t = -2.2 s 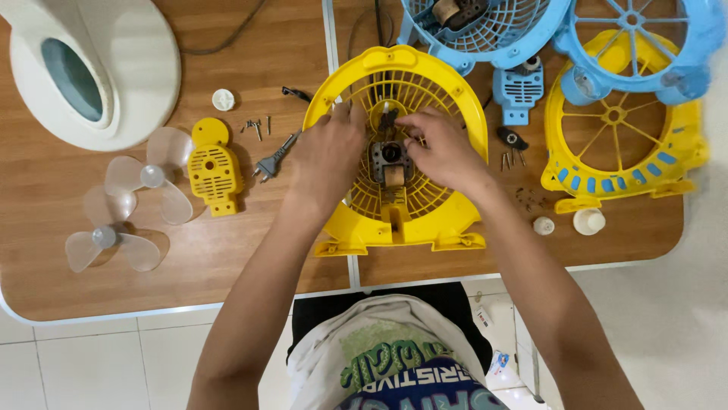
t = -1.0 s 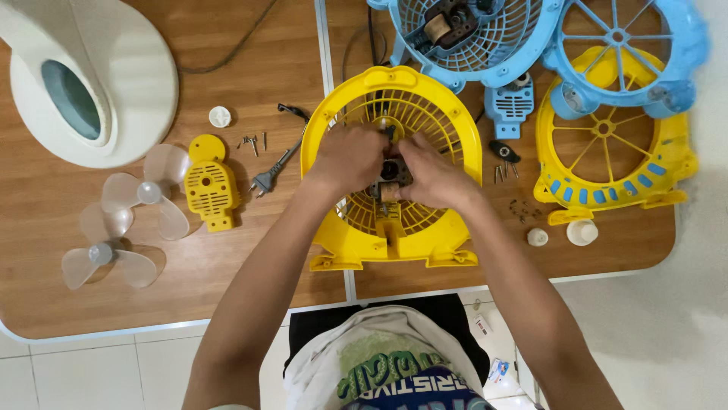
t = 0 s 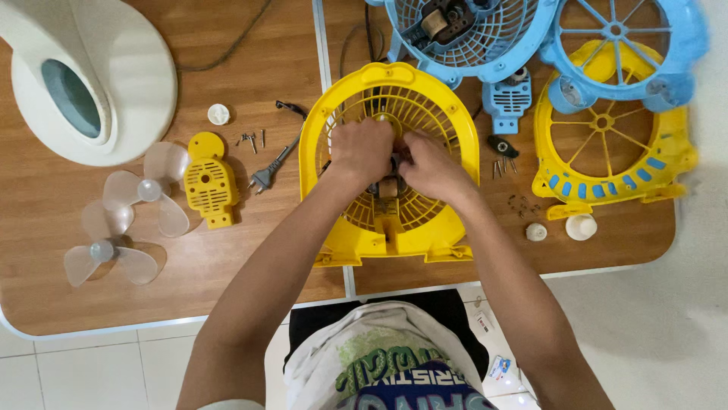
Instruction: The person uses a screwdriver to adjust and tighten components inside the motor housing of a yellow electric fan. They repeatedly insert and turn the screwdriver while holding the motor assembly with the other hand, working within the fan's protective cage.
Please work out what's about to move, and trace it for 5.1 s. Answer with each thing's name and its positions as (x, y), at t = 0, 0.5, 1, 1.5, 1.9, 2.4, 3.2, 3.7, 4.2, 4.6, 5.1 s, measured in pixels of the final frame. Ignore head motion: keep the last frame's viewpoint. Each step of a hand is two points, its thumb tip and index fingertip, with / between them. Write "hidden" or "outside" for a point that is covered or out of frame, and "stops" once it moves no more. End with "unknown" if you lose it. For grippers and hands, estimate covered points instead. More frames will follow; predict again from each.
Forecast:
left hand: (380, 160)/(376, 145) (381, 163)/(376, 143) (380, 162)/(373, 141) (380, 164)/(376, 142) (381, 167)/(374, 148) (379, 165)/(371, 146) (373, 169)/(369, 160) (368, 167)/(369, 160) (366, 167)/(371, 158) (368, 167)/(366, 157) (380, 175)/(368, 160)
right hand: (405, 166)/(401, 147) (392, 169)/(385, 154) (403, 167)/(393, 152) (394, 173)/(394, 156) (395, 172)/(395, 157) (396, 172)/(392, 154) (383, 169)/(387, 164) (384, 167)/(378, 154) (390, 167)/(387, 157) (387, 169)/(385, 160) (393, 167)/(390, 158)

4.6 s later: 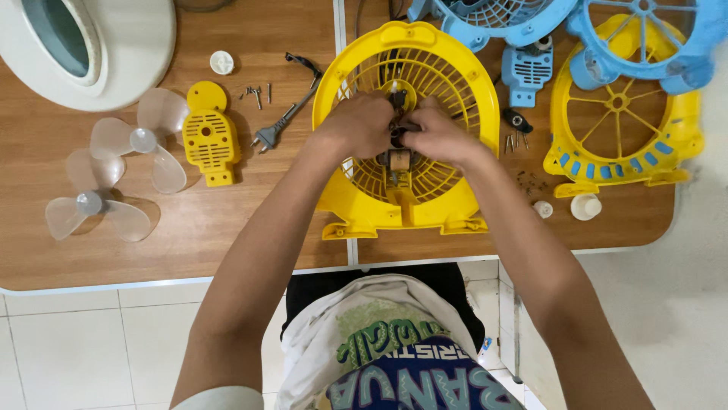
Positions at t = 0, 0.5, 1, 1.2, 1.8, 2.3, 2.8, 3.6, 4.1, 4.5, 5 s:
left hand: (384, 135)/(381, 124) (397, 144)/(384, 128) (385, 143)/(388, 129) (390, 145)/(388, 127) (385, 147)/(385, 130) (383, 145)/(383, 129) (390, 148)/(385, 130) (393, 154)/(389, 132) stops

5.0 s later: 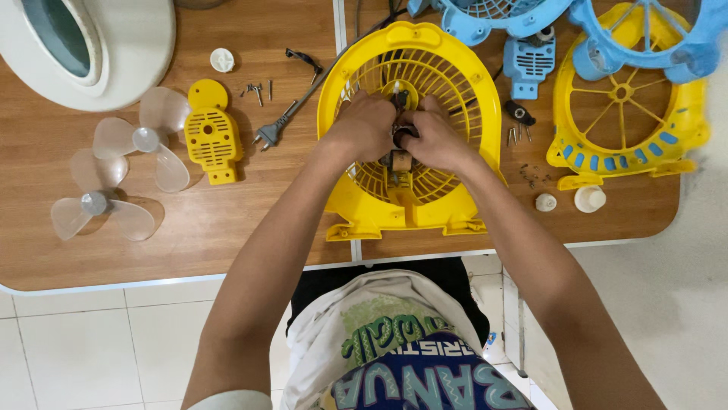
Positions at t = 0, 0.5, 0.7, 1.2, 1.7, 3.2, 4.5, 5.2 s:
orange and black screwdriver: hidden hidden (354, 119) (354, 119) hidden (387, 134) hidden (389, 120)
left hand: (394, 148)/(388, 124) (398, 125)/(406, 107) (321, 73)/(322, 57) (300, 102)/(300, 91) (357, 120)/(355, 120) (378, 147)/(388, 126) (390, 139)/(395, 127) (383, 135)/(396, 124)
right hand: (402, 140)/(398, 126) (400, 141)/(394, 124) (402, 138)/(399, 124) (404, 134)/(401, 125) (399, 129)/(392, 117) (390, 118)/(388, 119) (402, 128)/(389, 122) (399, 129)/(389, 126)

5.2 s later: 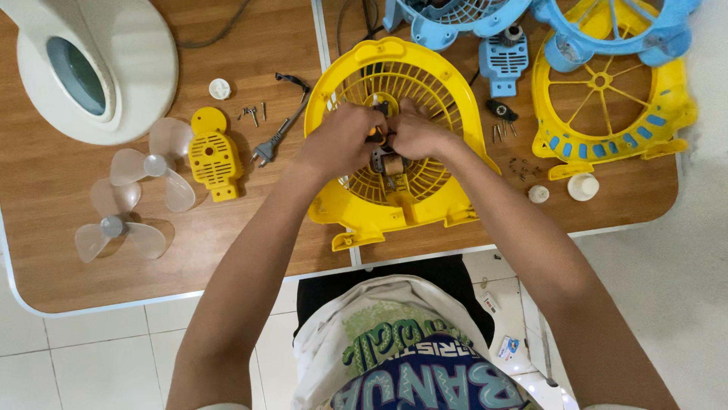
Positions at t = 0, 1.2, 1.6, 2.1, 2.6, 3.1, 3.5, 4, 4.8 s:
left hand: (370, 147)/(380, 135) (386, 142)/(389, 130) (377, 142)/(381, 118) (378, 147)/(379, 122) (377, 151)/(378, 127) (374, 146)/(376, 124) (369, 143)/(378, 124) (373, 143)/(378, 125) (375, 145)/(381, 122)

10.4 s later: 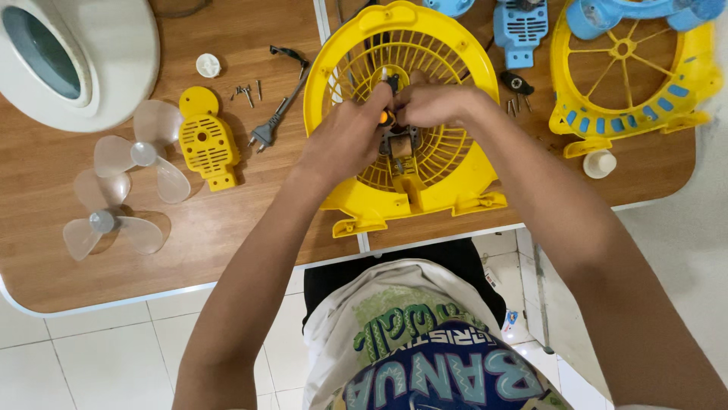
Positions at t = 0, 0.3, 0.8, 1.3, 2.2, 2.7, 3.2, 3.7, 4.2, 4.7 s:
orange and black screwdriver: (384, 117) (386, 120) (384, 116) (380, 118) (375, 111) (375, 112) (375, 112) (294, 68) (284, 109) (286, 120)
left hand: (374, 131)/(383, 104) (377, 131)/(383, 107) (377, 130)/(384, 104) (381, 129)/(381, 110) (373, 122)/(373, 102) (379, 122)/(372, 103) (378, 122)/(371, 102) (310, 80)/(279, 33) (275, 136)/(270, 111) (277, 134)/(271, 117)

